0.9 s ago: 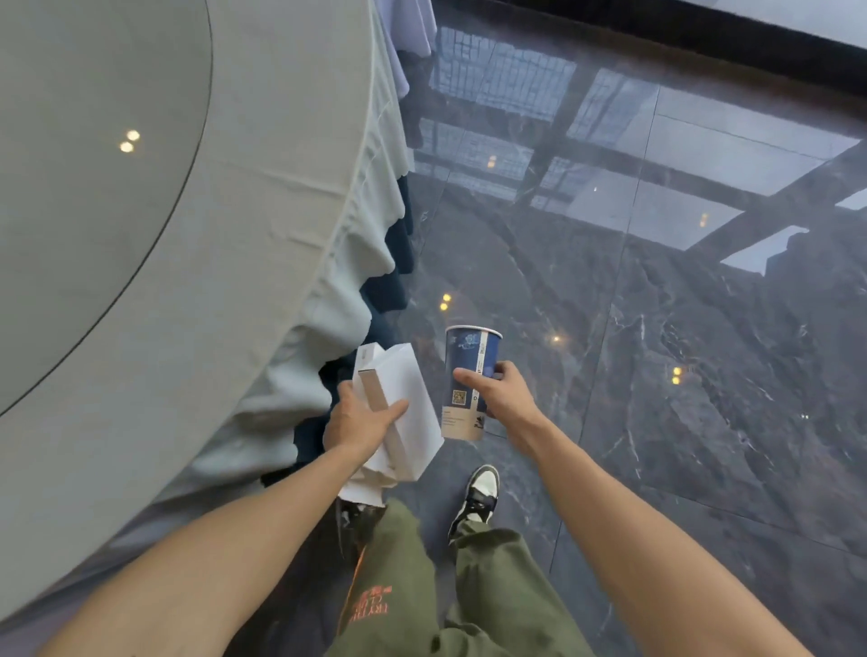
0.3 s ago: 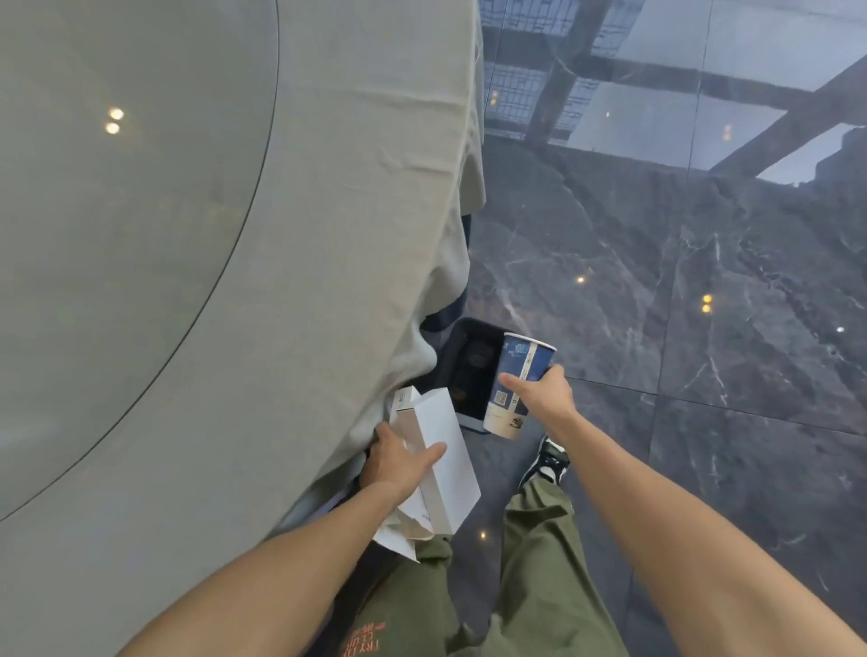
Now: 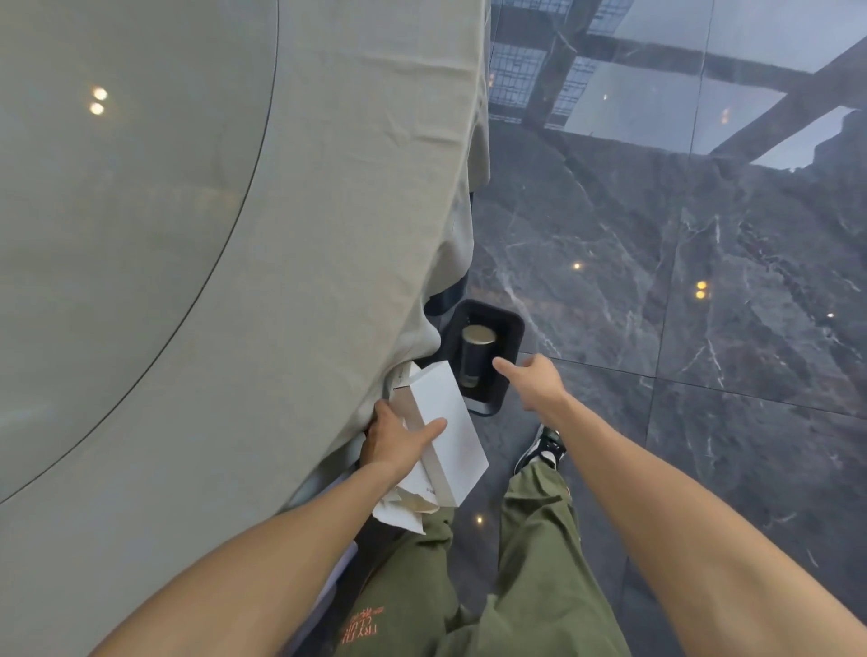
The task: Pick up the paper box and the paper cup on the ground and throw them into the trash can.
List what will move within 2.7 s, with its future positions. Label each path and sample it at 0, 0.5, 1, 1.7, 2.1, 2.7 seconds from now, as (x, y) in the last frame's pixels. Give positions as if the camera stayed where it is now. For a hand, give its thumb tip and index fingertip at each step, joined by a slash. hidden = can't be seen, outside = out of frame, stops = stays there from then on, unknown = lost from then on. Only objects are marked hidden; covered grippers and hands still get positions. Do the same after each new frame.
plain white paper box: (444, 432) (488, 432) (537, 399) (494, 372) stops
white printed box with open flap: (405, 467) (430, 463) (442, 456) (455, 438) (473, 429) (488, 371)
left hand: (446, 419)/(391, 404) (462, 396)/(424, 397) (430, 426)/(416, 431) (437, 413)/(429, 414) (453, 419)/(448, 429) (459, 416)/(462, 419)
right hand: (497, 361)/(519, 375) (498, 443)/(498, 449) (527, 391)/(540, 399) (511, 406)/(513, 414) (489, 429)/(483, 434) (500, 375)/(517, 378)

